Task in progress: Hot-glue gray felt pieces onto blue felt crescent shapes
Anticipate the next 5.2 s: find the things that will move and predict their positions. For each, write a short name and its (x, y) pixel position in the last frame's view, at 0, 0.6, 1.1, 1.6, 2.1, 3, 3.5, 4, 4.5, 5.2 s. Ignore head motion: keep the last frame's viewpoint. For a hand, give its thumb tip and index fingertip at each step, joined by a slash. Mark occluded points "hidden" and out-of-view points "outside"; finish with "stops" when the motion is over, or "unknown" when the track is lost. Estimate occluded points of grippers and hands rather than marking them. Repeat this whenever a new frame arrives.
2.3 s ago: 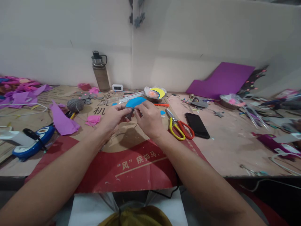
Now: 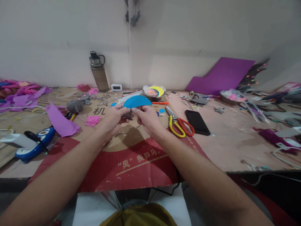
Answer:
blue and gray felt crescent with string: (137, 102) (137, 102) (139, 101) (138, 97) (141, 97) (127, 113) (128, 115) (126, 116) (127, 113) (132, 113)
left hand: (132, 110)/(131, 111) (133, 110)/(132, 111) (132, 110)/(132, 111) (133, 108)/(132, 108) (132, 108)/(133, 106) (131, 105)/(132, 108) (133, 110)/(133, 106) (134, 110)/(131, 105) (134, 112)/(131, 104) (138, 113)/(136, 115)
right hand: (132, 108)/(134, 113) (131, 108)/(132, 113) (133, 109)/(135, 111) (136, 107)/(137, 108) (138, 106)/(141, 108) (136, 112)/(134, 113) (137, 112)/(134, 112) (134, 115)/(133, 113) (140, 105)/(140, 104) (141, 102)/(141, 107)

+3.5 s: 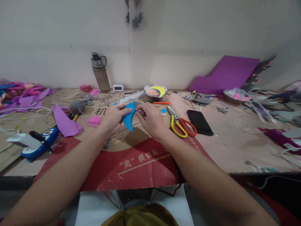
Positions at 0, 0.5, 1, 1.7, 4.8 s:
blue and gray felt crescent with string: (129, 116) (127, 116) (129, 113) (133, 113) (117, 101)
left hand: (135, 110)/(134, 106) (135, 110)/(132, 105) (135, 112)/(133, 104) (139, 113)/(138, 115) (121, 102)/(119, 102)
right hand: (138, 112)/(136, 112) (136, 115)/(134, 113) (141, 105)/(142, 104) (143, 102)/(142, 107) (139, 117)/(140, 103)

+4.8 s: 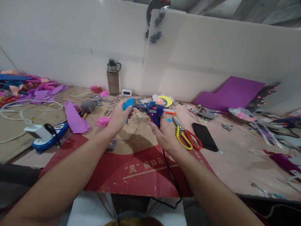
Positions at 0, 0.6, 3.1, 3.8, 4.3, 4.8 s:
blue and gray felt crescent with string: (129, 104) (131, 106) (132, 106) (129, 103) (126, 102) (124, 101)
blue hot glue gun: (155, 110) (159, 108) hidden (155, 111) (156, 110) (161, 122)
left hand: (133, 106)/(130, 106) (135, 108)/(132, 109) (135, 106)/(133, 109) (132, 104)/(130, 106) (129, 103)/(127, 104) (129, 100)/(126, 102)

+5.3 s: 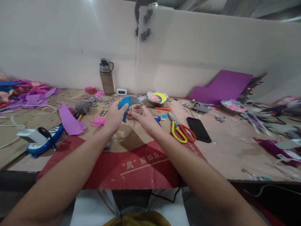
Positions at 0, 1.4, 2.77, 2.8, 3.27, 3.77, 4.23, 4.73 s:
blue and gray felt crescent with string: (126, 104) (135, 112) (137, 113) (137, 113) (137, 114) (136, 114) (134, 115) (134, 115)
left hand: (130, 104)/(127, 105) (137, 116)/(135, 116) (139, 118)/(135, 120) (138, 118)/(135, 120) (140, 119)/(135, 122) (140, 118)/(138, 118) (140, 118)/(136, 119) (122, 100)/(119, 109)
right hand: (133, 112)/(135, 109) (142, 106)/(142, 108) (144, 107)/(144, 111) (144, 108)/(144, 112) (143, 111)/(144, 114) (140, 110)/(141, 115) (139, 113)/(141, 116) (143, 108)/(145, 113)

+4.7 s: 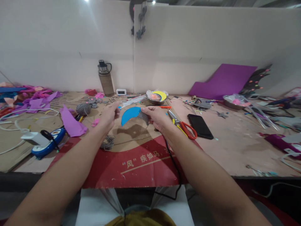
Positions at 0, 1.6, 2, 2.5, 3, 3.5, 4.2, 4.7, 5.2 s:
blue and gray felt crescent with string: (132, 114) (147, 91) (133, 108) (126, 100) (126, 100) (115, 97) (133, 104) (129, 105) (128, 102)
left hand: (120, 100)/(117, 109) (111, 103)/(107, 107) (132, 102)/(135, 112) (131, 107)/(130, 108) (129, 107)/(128, 109) (122, 102)/(120, 104) (136, 112)/(135, 114) (133, 111)/(131, 113) (131, 109)/(129, 111)
right hand: (140, 107)/(143, 112) (162, 90)/(158, 95) (138, 110)/(137, 113) (133, 116)/(132, 108) (135, 115)/(132, 108) (136, 112)/(132, 111) (140, 109)/(141, 111) (150, 101)/(149, 107) (138, 112)/(136, 111)

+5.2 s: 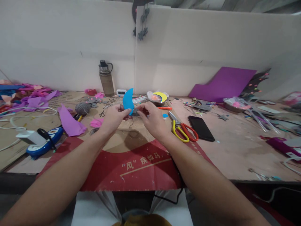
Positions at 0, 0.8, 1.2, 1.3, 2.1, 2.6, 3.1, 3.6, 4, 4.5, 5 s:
blue and gray felt crescent with string: (128, 102) (132, 104) (128, 102) (125, 101) (114, 96) (111, 95) (114, 96) (116, 98) (116, 98) (118, 98) (120, 98)
blue hot glue gun: hidden hidden hidden hidden (152, 118) (152, 115) (152, 101) (144, 108) (143, 108) (145, 107) (146, 106)
left hand: (132, 109)/(130, 111) (136, 111)/(135, 112) (132, 108)/(130, 110) (131, 107)/(129, 109) (121, 101)/(118, 102) (117, 99)/(116, 100) (120, 101)/(117, 103) (121, 102)/(119, 105) (122, 103)/(120, 105) (124, 104)/(122, 106) (125, 104)/(123, 106)
right hand: (139, 111)/(137, 111) (141, 111)/(141, 113) (148, 106)/(145, 105) (145, 105)/(145, 105) (152, 124)/(155, 124) (153, 121)/(154, 121) (148, 112)/(148, 106) (142, 117)/(140, 111) (141, 117)/(140, 107) (142, 116)/(141, 107) (143, 115)/(143, 106)

